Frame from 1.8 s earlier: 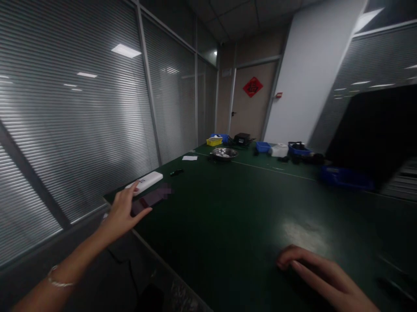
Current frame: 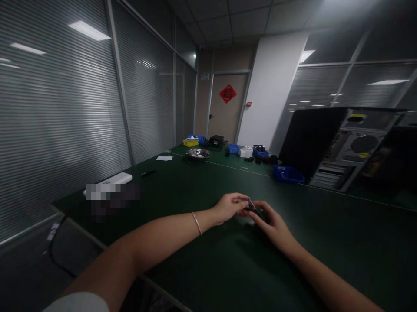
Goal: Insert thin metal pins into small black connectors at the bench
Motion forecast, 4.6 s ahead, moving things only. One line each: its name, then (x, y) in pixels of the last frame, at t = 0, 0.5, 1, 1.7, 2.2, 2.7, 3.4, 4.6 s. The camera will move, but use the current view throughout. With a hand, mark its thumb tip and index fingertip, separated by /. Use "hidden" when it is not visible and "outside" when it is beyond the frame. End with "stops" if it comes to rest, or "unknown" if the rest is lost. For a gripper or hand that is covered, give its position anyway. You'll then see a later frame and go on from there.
small black connector housing: (247, 208) (239, 200) (241, 205) (246, 208) (244, 210) (240, 202) (240, 200) (247, 205)
left hand: (249, 205)/(251, 200) (241, 204)/(244, 198) (244, 209)/(245, 202) (246, 210)/(249, 205) (244, 209)/(247, 207) (240, 202)/(237, 196) (241, 202)/(245, 200) (247, 209)/(251, 203)
right hand: (253, 215)/(250, 207) (255, 213)/(248, 203) (256, 214)/(248, 210) (256, 216)/(249, 213) (255, 216)/(249, 218) stops

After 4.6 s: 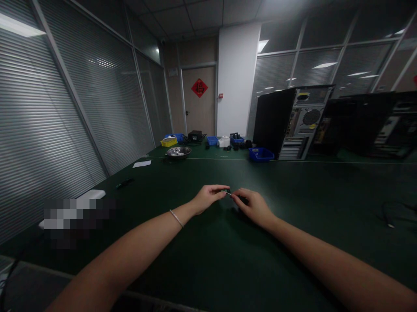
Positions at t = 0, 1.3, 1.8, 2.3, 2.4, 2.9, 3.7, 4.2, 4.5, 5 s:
left hand: (226, 194)/(230, 188) (224, 195)/(229, 192) (225, 194)/(229, 191) (224, 195)/(228, 191) (224, 195)/(228, 192) (224, 197)/(228, 193) (225, 194)/(226, 190) (223, 191)/(221, 186) (222, 190)/(221, 185) (220, 185)/(224, 181)

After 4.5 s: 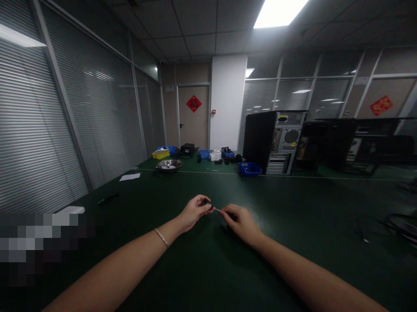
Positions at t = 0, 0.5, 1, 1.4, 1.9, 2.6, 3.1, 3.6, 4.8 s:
small black connector housing: (208, 205) (208, 202) (214, 205) (217, 208) (218, 210) (218, 213) (219, 215) (220, 212) (219, 209)
left hand: (211, 206)/(210, 201) (209, 201)/(213, 196) (214, 207)/(219, 202) (217, 212)/(221, 207) (217, 214)/(222, 210) (215, 211)/(221, 211) (216, 216)/(221, 213) (216, 209)/(221, 207) (218, 212)/(219, 210)

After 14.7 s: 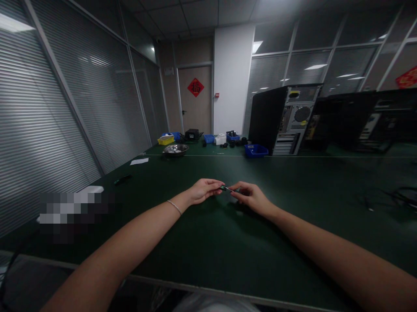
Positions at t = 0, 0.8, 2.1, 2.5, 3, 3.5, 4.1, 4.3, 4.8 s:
small black-handled screwdriver: (237, 191) (237, 191) (235, 195) (234, 199) (231, 202) (238, 192) stops
small black connector housing: (223, 188) (223, 187) (217, 198) (218, 193) (218, 190) (223, 189) (224, 191) stops
tiny green circuit board: hidden hidden (226, 207) (226, 207) (226, 207) (228, 188) stops
left hand: (220, 186)/(224, 184) (220, 186)/(223, 184) (215, 206)/(223, 193) (214, 195)/(220, 188) (215, 191)/(219, 187) (223, 191)/(226, 187) (221, 184)/(226, 187) (223, 186)/(227, 189) (226, 193)/(228, 186)
right hand: (233, 195)/(229, 192) (232, 196)/(229, 192) (232, 202)/(228, 198) (234, 208)/(228, 203) (232, 211)/(225, 205) (232, 196)/(229, 188) stops

